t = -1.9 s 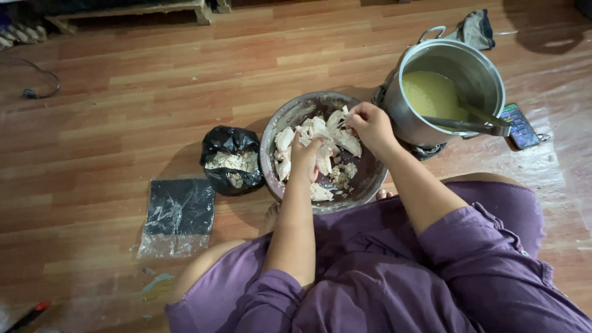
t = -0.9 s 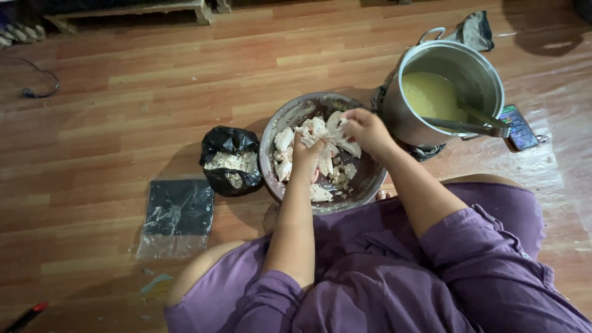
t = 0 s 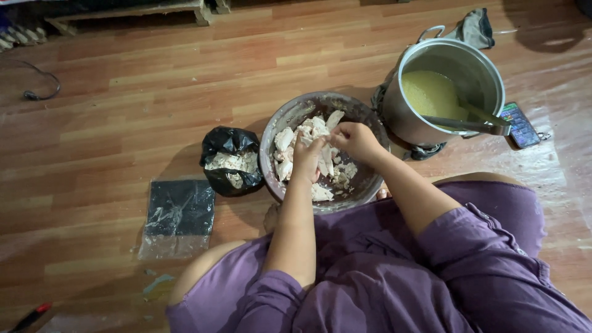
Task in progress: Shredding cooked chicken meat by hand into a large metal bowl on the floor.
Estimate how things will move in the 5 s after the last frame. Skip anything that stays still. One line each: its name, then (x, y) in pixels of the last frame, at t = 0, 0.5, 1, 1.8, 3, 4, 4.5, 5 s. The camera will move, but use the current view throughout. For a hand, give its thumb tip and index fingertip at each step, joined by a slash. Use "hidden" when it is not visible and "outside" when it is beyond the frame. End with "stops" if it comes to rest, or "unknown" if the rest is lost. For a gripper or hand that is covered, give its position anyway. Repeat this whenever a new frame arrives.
left hand: (329, 139)/(314, 127) (325, 140)/(317, 129) (323, 147)/(309, 131) (316, 148)/(304, 136) (319, 144)/(309, 135) (321, 144)/(312, 136) (324, 144)/(315, 131) (321, 139)/(309, 134)
right hand: (334, 136)/(332, 134) (334, 137)/(332, 136) (333, 139)/(333, 134) (349, 123)/(344, 124) (333, 137)/(332, 131) (339, 131)/(333, 121) (335, 135)/(332, 129) (345, 129)/(340, 125)

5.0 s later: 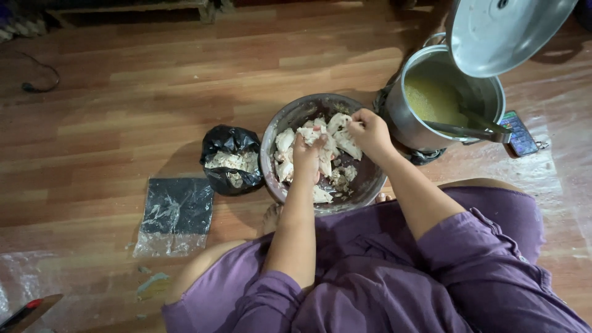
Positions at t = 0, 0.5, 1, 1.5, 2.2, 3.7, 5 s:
left hand: (323, 140)/(311, 135) (322, 136)/(302, 132) (320, 142)/(311, 131) (320, 141)/(315, 133) (322, 140)/(312, 133) (324, 136)/(308, 132) (325, 139)/(323, 135)

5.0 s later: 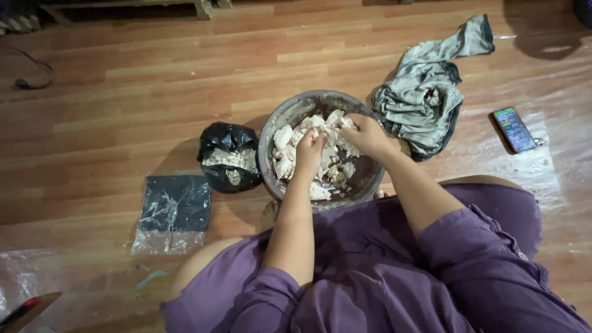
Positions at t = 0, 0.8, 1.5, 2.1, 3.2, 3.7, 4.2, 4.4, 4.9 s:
piece of cooked chicken: (317, 135) (320, 137) (319, 136) (318, 146) (303, 158) (307, 143) (320, 147) (316, 151) (321, 141)
left hand: (323, 136)/(321, 132) (323, 139)/(324, 134) (324, 141)/(327, 135) (311, 141)/(306, 142) (302, 156)/(299, 156) (310, 139)/(300, 138) (324, 147)/(312, 146) (316, 152)/(308, 148) (325, 145)/(325, 144)
right hand: (342, 133)/(339, 127) (337, 135)/(338, 128) (343, 129)/(341, 130) (342, 147)/(346, 146) (322, 159)/(326, 161) (333, 121)/(332, 117) (335, 151)/(333, 144) (336, 151)/(333, 144) (334, 141)/(334, 135)

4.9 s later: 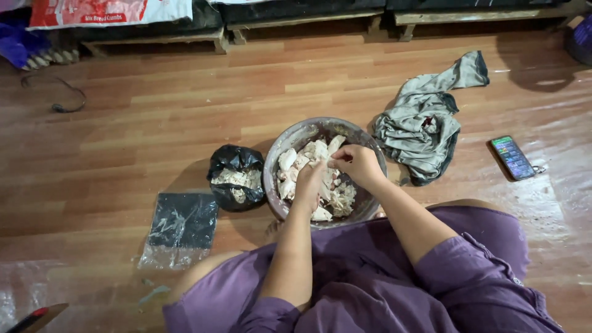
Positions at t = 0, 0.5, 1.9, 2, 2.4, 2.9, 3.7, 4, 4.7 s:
piece of cooked chicken: (321, 162) (314, 163) (317, 165) (318, 164) (317, 165) (313, 163) (322, 175) (322, 169) (315, 162)
left hand: (324, 165)/(324, 165) (314, 162)/(310, 161) (322, 171)/(319, 170) (321, 172)/(319, 170) (319, 169)/(318, 165) (316, 169)/(311, 165) (313, 163)/(320, 162) (317, 166)/(322, 162) (321, 161)/(316, 166)
right hand: (333, 163)/(333, 157) (330, 158)/(328, 152) (335, 162)/(332, 162) (338, 158)/(335, 158) (338, 159)/(334, 155) (339, 157)/(340, 162) (336, 163)/(336, 161) (327, 177)/(322, 164) (333, 162)/(329, 158)

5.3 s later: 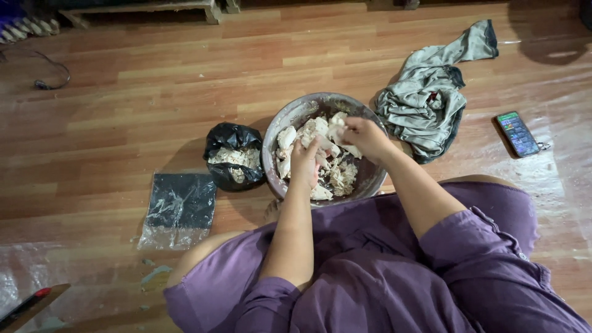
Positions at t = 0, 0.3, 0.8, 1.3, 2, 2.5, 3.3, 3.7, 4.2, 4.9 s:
right hand: (341, 133)/(338, 124) (334, 142)/(334, 132) (335, 135)/(337, 134) (337, 137)/(335, 138) (339, 139)/(334, 134) (334, 139)/(334, 136) (338, 139)/(337, 136) (337, 141)/(334, 136) (345, 131)/(339, 127) (342, 135)/(335, 132)

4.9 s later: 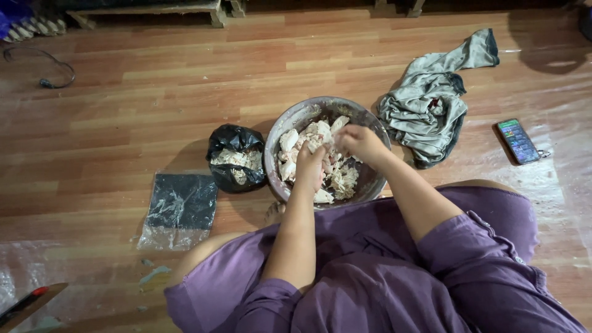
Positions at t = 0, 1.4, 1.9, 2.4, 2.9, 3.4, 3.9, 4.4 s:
right hand: (344, 138)/(338, 135) (339, 143)/(337, 140) (340, 140)/(334, 132) (334, 146)/(332, 136) (341, 142)/(337, 136) (343, 140)/(338, 134) stops

